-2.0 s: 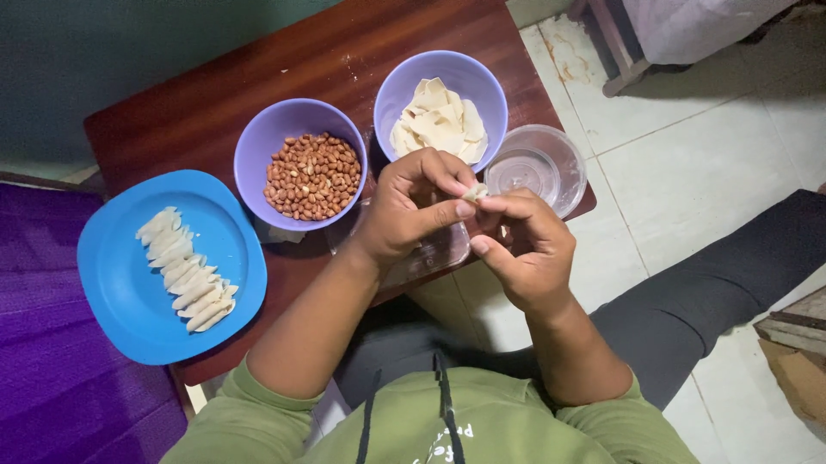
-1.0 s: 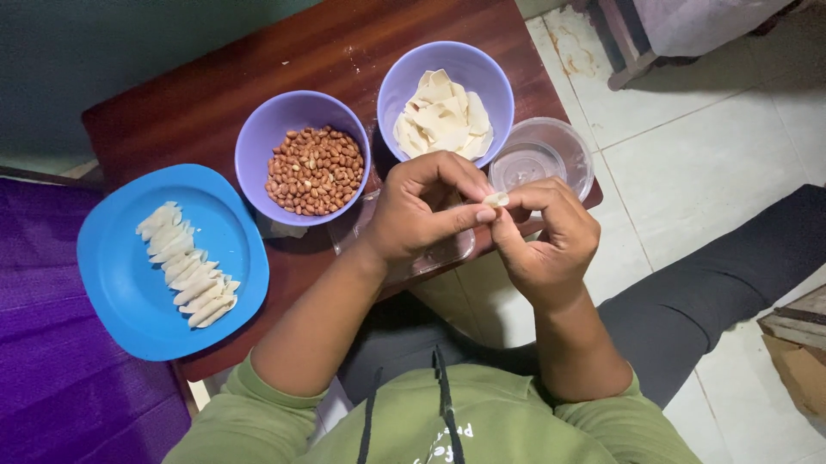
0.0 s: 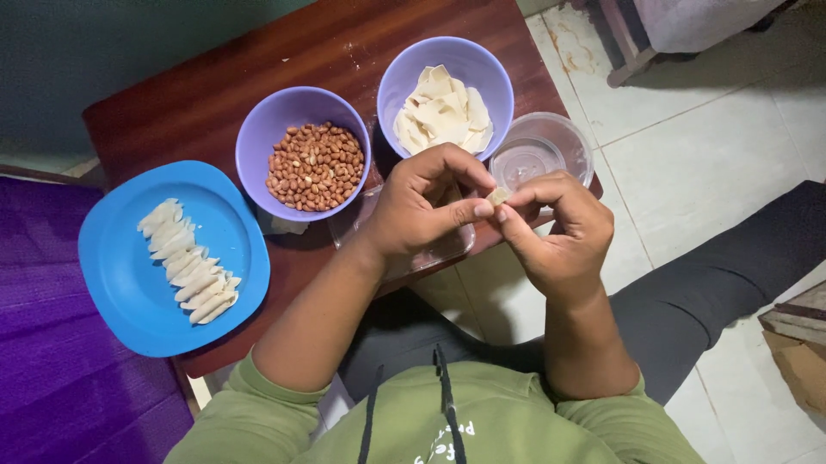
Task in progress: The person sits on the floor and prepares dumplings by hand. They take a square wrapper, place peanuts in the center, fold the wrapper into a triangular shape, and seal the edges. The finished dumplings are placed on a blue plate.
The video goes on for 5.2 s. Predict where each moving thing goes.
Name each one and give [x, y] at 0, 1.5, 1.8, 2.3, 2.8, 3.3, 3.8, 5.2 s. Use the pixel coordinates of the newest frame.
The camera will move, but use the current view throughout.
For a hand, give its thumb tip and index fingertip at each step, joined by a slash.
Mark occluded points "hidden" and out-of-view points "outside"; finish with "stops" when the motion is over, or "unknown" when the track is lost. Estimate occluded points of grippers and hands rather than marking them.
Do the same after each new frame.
rolled white dumpling: [498, 196] [491, 207] [481, 207] [489, 206] [493, 205] [493, 207] [498, 209] [502, 215]
left hand: [491, 210]/[491, 179] [498, 218]/[498, 196] [499, 222]/[499, 202] [505, 220]/[505, 206] [498, 209]/[502, 199] [501, 211]/[500, 206] [504, 221]/[503, 204] [507, 230]/[510, 208]
right hand: [495, 201]/[512, 204] [495, 213]/[510, 202] [498, 216]/[506, 205] [508, 208]/[515, 207] [501, 207]/[509, 199] [498, 206]/[504, 209] [500, 209]/[509, 206] [501, 217]/[513, 209]

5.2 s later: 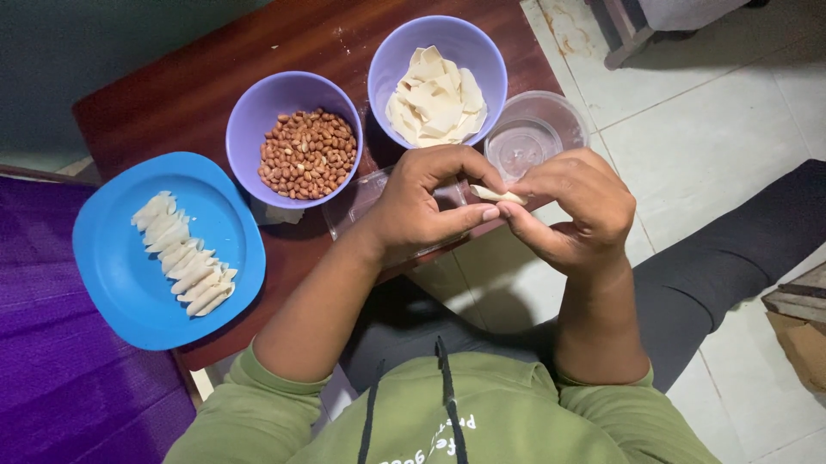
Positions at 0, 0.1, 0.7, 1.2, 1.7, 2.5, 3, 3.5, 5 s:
rolled white dumpling: [497, 196] [497, 196] [496, 196] [493, 192] [491, 192] [496, 191] [500, 194] [505, 197] [217, 300]
left hand: [502, 210]/[505, 188] [504, 210]/[504, 188] [504, 210]/[503, 190] [502, 203]/[501, 191] [498, 197]/[497, 188] [500, 200]/[500, 191] [501, 203]/[503, 191] [507, 207]/[508, 193] [212, 304]/[209, 302]
right hand: [496, 198]/[508, 190] [494, 197]/[507, 189] [494, 196]/[505, 190] [492, 193]/[502, 186] [496, 192]/[503, 188] [499, 193]/[504, 188] [500, 195]/[506, 191] [503, 196]/[512, 192] [227, 314]/[234, 287]

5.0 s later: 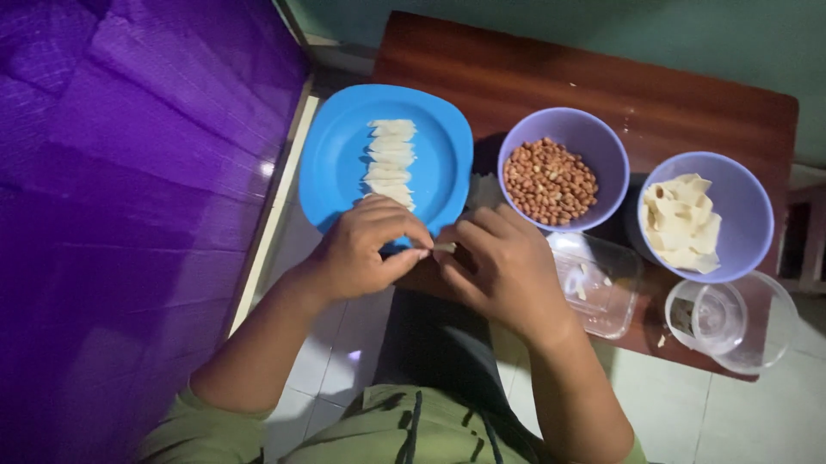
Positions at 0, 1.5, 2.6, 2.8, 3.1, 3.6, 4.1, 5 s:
rolled white dumpling: [436, 247] [389, 138] [441, 189] [445, 194] [437, 192] [407, 203] [395, 193] [381, 190]
left hand: [427, 246]/[432, 244] [374, 146]/[384, 134] [445, 195]/[449, 189] [454, 196]/[457, 190] [441, 193]/[446, 184] [419, 203]/[417, 196] [396, 212]/[396, 162] [382, 196]/[385, 187]
right hand: [437, 264]/[457, 248] [406, 145]/[404, 138] [450, 190]/[443, 185] [460, 199]/[453, 200] [449, 208]/[447, 200] [416, 203]/[414, 208] [405, 204]/[407, 195] [398, 194]/[401, 195]

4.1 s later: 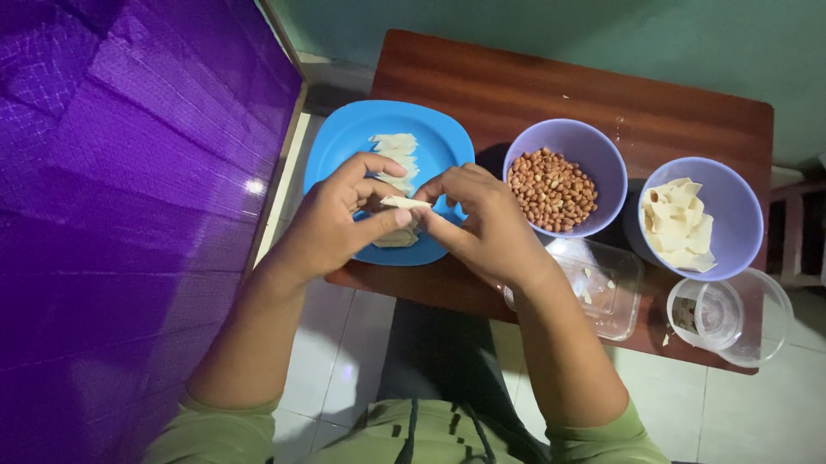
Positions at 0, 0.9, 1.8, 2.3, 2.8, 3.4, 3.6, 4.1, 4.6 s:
rolled white dumpling: [405, 202] [388, 201] [394, 224] hidden hidden hidden hidden hidden hidden
left hand: [406, 222]/[404, 172] [388, 207]/[391, 197] [379, 231]/[383, 229] [403, 248]/[410, 237] [542, 310]/[551, 298] [549, 217]/[582, 169] [539, 188]/[558, 162] [525, 191]/[537, 151] [524, 198]/[534, 166]
right hand: [416, 213]/[417, 204] [405, 203]/[409, 205] [406, 236]/[408, 233] [464, 290]/[460, 274] [612, 342]/[627, 322] [637, 300]/[672, 238] [588, 226]/[605, 164] [543, 201]/[556, 154] [540, 202]/[556, 165]

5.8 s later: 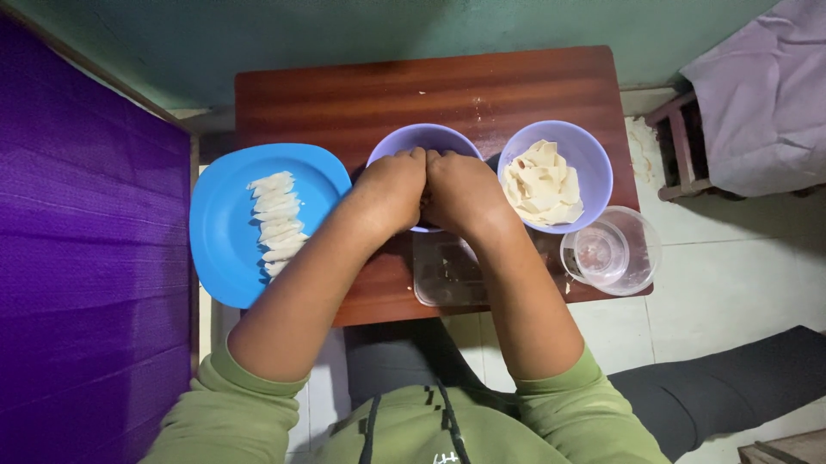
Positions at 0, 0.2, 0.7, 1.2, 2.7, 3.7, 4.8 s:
bunch of red peanuts: [425, 197] [424, 197] [422, 194] [424, 186] [425, 178] [424, 174] hidden

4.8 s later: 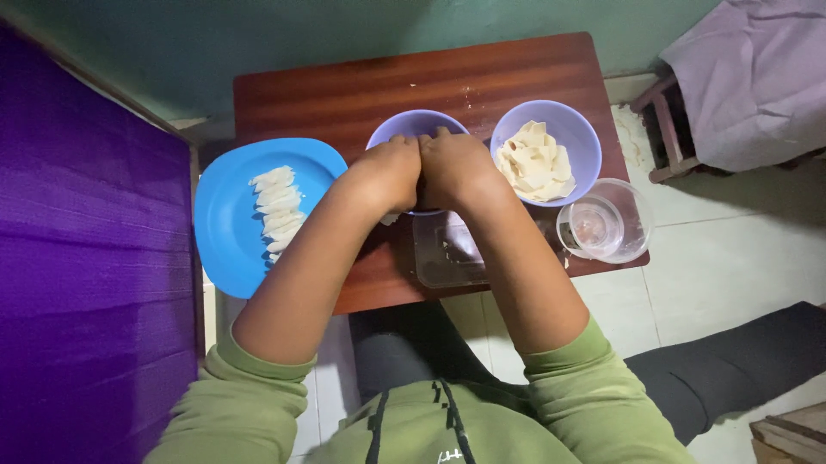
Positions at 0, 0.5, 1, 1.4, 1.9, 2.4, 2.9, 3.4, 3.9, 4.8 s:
left hand: [407, 190]/[408, 157] [411, 168]/[408, 151] [405, 183]/[408, 165] [407, 172]/[408, 164] [407, 181]/[409, 169] [412, 180]/[412, 155] [402, 180]/[404, 154] [408, 175]/[404, 166] [401, 178]/[404, 159] [399, 193]/[412, 170]
right hand: [425, 185]/[419, 151] [418, 161]/[423, 151] [428, 197]/[428, 157] [424, 175]/[425, 156] [429, 182]/[423, 151] [429, 185]/[428, 141] [427, 190]/[418, 147] [427, 174]/[414, 154] [429, 181]/[419, 152] [417, 193]/[420, 185]

